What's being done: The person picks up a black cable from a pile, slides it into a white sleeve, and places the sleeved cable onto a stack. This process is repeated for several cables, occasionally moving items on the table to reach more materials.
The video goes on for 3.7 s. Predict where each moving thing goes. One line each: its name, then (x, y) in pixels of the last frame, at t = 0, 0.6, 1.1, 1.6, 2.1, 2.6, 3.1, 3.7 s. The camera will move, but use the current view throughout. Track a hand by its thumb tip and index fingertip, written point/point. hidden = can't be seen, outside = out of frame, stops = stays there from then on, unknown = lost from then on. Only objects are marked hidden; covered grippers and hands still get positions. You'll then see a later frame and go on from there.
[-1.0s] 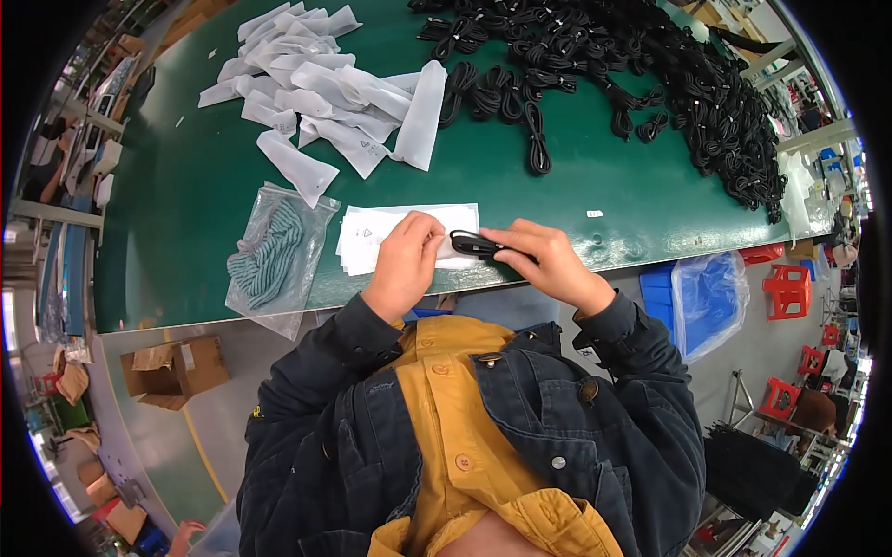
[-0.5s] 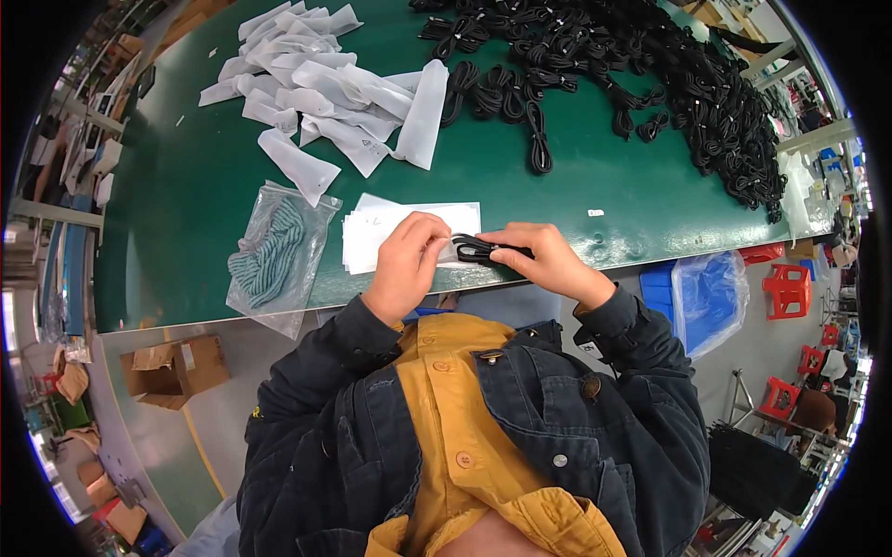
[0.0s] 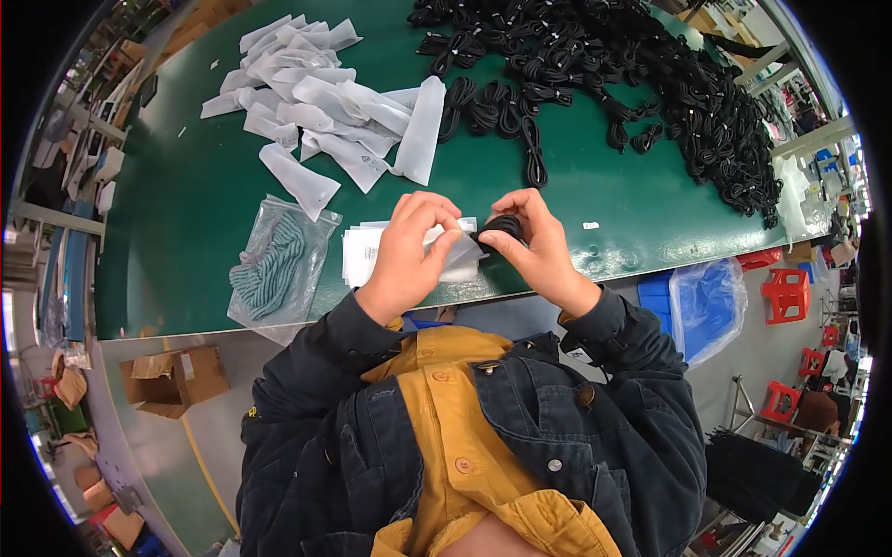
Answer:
white translucent sleeve: (454, 245) (373, 117) (357, 129) stops
coiled black cable: (534, 153) (534, 153) (528, 205) (488, 260) (498, 274) (484, 267) (475, 267) (462, 279)
white translucent sleeve: hidden (406, 252) (406, 252) (404, 253) (407, 256) (410, 255) (406, 257) (429, 276)
left hand: (450, 233)/(448, 227) (346, 113)/(346, 103) (460, 262)/(457, 257) (449, 254)/(446, 250) (454, 267)/(454, 262) (440, 259)/(439, 253) (433, 262)/(434, 255) (432, 265)/(430, 260)
right hand: (484, 240)/(485, 211) (526, 131)/(529, 109) (538, 219)/(536, 194) (511, 273)/(496, 240) (500, 266)/(488, 263) (485, 268)/(478, 275) (479, 277)/(477, 273) (474, 295)/(463, 268)

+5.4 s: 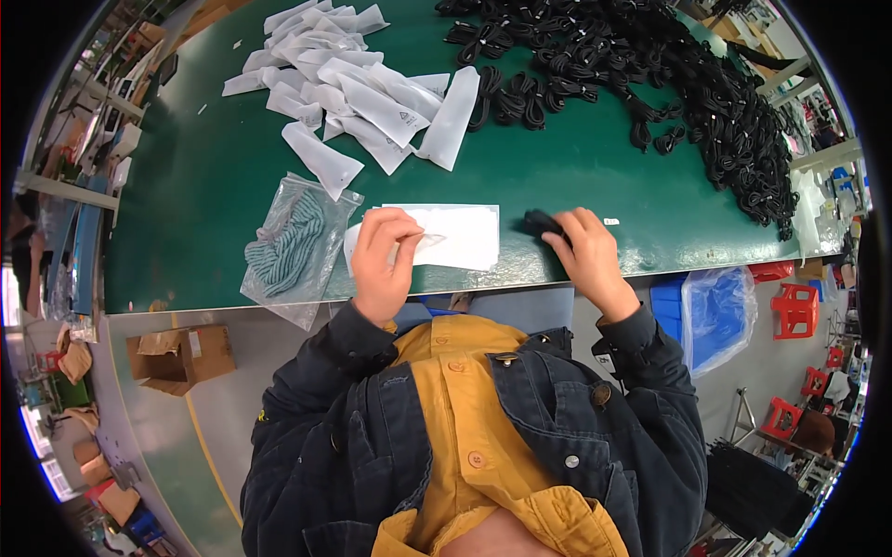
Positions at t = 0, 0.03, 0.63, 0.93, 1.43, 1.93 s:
coiled black cable: (546, 226) (545, 220) (475, 247) (487, 235) (478, 190) hidden
white translucent sleeve: (422, 238) (421, 238) (423, 242) (405, 208) (475, 193) (366, 78)
left hand: (416, 237)/(415, 234) (421, 237)/(419, 234) (434, 243)/(432, 240) (449, 243)/(447, 235) (459, 183)/(457, 183) (372, 78)/(366, 61)
right hand: (545, 242)/(552, 219) (542, 240)/(548, 219) (486, 257)/(487, 236) (477, 246)/(483, 243) (488, 202)/(500, 185) (512, 102)/(499, 90)

